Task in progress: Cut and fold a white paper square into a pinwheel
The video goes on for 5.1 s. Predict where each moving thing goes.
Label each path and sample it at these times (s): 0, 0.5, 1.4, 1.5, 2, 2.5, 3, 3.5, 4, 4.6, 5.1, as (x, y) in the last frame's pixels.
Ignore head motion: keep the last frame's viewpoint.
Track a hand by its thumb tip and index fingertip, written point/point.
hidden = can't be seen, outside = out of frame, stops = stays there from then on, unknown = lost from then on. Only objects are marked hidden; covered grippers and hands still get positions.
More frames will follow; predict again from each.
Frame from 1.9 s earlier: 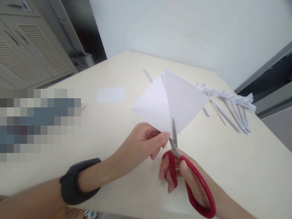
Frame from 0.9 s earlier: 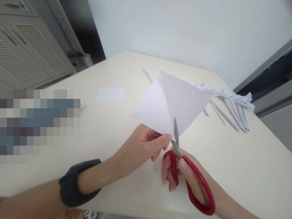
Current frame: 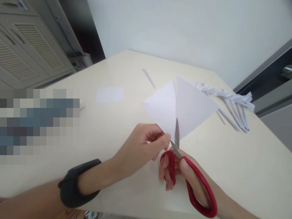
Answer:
white paper square with diagonal slits: (178, 108) (168, 109) (173, 107) (172, 108) (172, 111) (175, 110) (175, 112) (176, 113) (177, 114) (177, 115) (175, 119)
left hand: (168, 136)/(160, 154) (166, 142)/(162, 160) (164, 143)/(158, 156) (164, 143)/(157, 158) (164, 146)/(155, 162) (169, 144)/(161, 166) (167, 141)/(159, 160) (169, 143)/(162, 166) (170, 145)/(164, 166) (171, 144)/(163, 168) (168, 142)/(162, 165)
right hand: (179, 157)/(166, 173) (190, 155)/(163, 175) (178, 159)/(167, 181) (179, 158)/(167, 179) (178, 157)/(164, 173) (175, 158)/(167, 174) (176, 158)/(167, 174) (179, 155)/(166, 178) (180, 154)/(167, 178) (177, 157)/(170, 178) (181, 158)/(169, 181)

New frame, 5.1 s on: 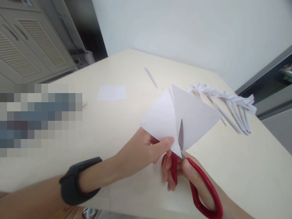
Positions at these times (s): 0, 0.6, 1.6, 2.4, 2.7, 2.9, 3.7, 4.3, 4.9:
white paper square with diagonal slits: (177, 119) (179, 120) (179, 123) (178, 126) (179, 129) (180, 129) (181, 133) (180, 133) (152, 99)
left hand: (169, 142)/(163, 165) (171, 140)/(159, 159) (170, 140)/(158, 163) (172, 140)/(152, 159) (173, 143)/(159, 170) (173, 142)/(156, 163) (174, 146)/(163, 173) (176, 146)/(164, 175) (155, 115)/(140, 133)
right hand: (182, 158)/(169, 181) (177, 160)/(168, 181) (177, 159)/(168, 181) (180, 158)/(167, 179) (182, 158)/(169, 182) (182, 157)/(171, 183) (184, 157)/(173, 185) (184, 155)/(168, 184) (177, 166)/(177, 182)

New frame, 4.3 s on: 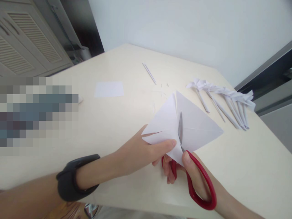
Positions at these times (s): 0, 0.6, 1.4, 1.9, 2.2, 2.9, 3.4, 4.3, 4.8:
white paper square with diagonal slits: (179, 128) (150, 93) (174, 131) (177, 141) (179, 149) (167, 161) (170, 165) (171, 173) (170, 172)
red-handled scissors: (184, 155) (183, 155) (194, 145) (201, 139) (184, 135) stops
left hand: (174, 141)/(163, 170) (153, 110)/(138, 128) (169, 140)/(159, 150) (170, 150)/(165, 155) (170, 154)/(169, 159) (173, 138)/(176, 137) (174, 137)/(174, 140) (180, 145)/(179, 146) (178, 147)/(176, 145)
right hand: (183, 150)/(167, 178) (176, 161)/(176, 176) (188, 138)/(188, 138) (206, 126)/(192, 131) (197, 132)/(194, 137) (184, 144)/(185, 142) (182, 139)/(178, 138) (186, 145)/(180, 147) (183, 146)/(180, 144)

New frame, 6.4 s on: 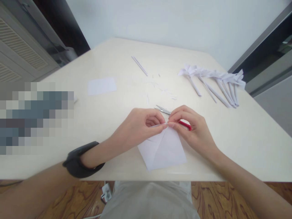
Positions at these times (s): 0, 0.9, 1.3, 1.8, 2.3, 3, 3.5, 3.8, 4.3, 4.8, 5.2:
white paper square with diagonal slits: (162, 147) (161, 150) (162, 152) (161, 152) (160, 153) (160, 151) (159, 151) (160, 153) (161, 154) (160, 153) (162, 149)
left hand: (167, 125)/(166, 129) (168, 128)/(165, 130) (168, 132)/(165, 125) (164, 132)/(163, 126) (167, 133)/(163, 128) (165, 132)/(161, 128) (166, 132)/(162, 127) (168, 131)/(163, 128) (165, 132)/(163, 129) (166, 133)/(162, 128) (167, 125)/(165, 123)
right hand: (170, 124)/(171, 127) (169, 125)/(169, 129) (167, 128)/(168, 131) (167, 128)/(169, 132) (168, 127)/(170, 132) (168, 127)/(170, 131) (170, 125)/(168, 130) (166, 129)/(168, 131) (166, 128)/(168, 132) (169, 125)/(167, 131) (169, 125)/(168, 128)

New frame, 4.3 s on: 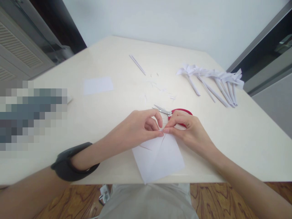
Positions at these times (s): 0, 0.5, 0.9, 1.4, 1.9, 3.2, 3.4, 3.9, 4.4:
white paper square with diagonal slits: (158, 156) (158, 155) (159, 151) (157, 150) (158, 150) (164, 153) (163, 155) (163, 156) (152, 148)
left hand: (163, 133)/(160, 130) (164, 134)/(160, 129) (165, 126)/(163, 124) (166, 124)/(163, 126) (160, 125)/(165, 127) (167, 127)/(166, 129) (165, 126)/(168, 130) (165, 125)/(170, 129) (168, 126)/(171, 125)
right hand: (165, 129)/(166, 133) (167, 126)/(166, 132) (167, 125)/(166, 129) (167, 126)/(166, 130) (169, 126)/(172, 129) (169, 127)/(170, 127) (169, 128)/(169, 127) (170, 125)/(170, 125) (170, 126)/(171, 127)

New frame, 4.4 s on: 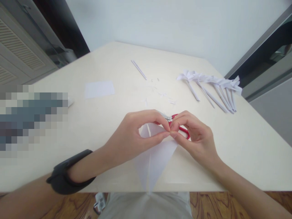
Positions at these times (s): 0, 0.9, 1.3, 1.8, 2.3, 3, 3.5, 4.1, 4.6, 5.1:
white paper square with diagonal slits: (153, 155) (146, 143) (147, 144) (146, 144) (146, 140) (144, 145) (148, 140) (156, 144) (158, 136) (163, 149)
red-handled scissors: (173, 122) (175, 122) (179, 126) (175, 128) (175, 128) (176, 129) (185, 118) (180, 125) (183, 120) (179, 123)
left hand: (169, 133)/(172, 132) (164, 122)/(165, 125) (162, 127)/(166, 128) (163, 127)/(165, 126) (159, 126)/(164, 123) (163, 125)/(167, 125) (164, 120)/(163, 121) (161, 118)/(161, 116) (157, 125)/(162, 112) (163, 137)/(167, 131)
right hand: (171, 133)/(172, 134) (176, 125)/(178, 121) (172, 135)/(181, 123) (170, 137)/(178, 123) (171, 136)/(179, 122) (169, 138)/(179, 126) (175, 122)/(181, 122) (171, 135)/(176, 127) (173, 128)/(180, 122) (173, 129)/(179, 121)

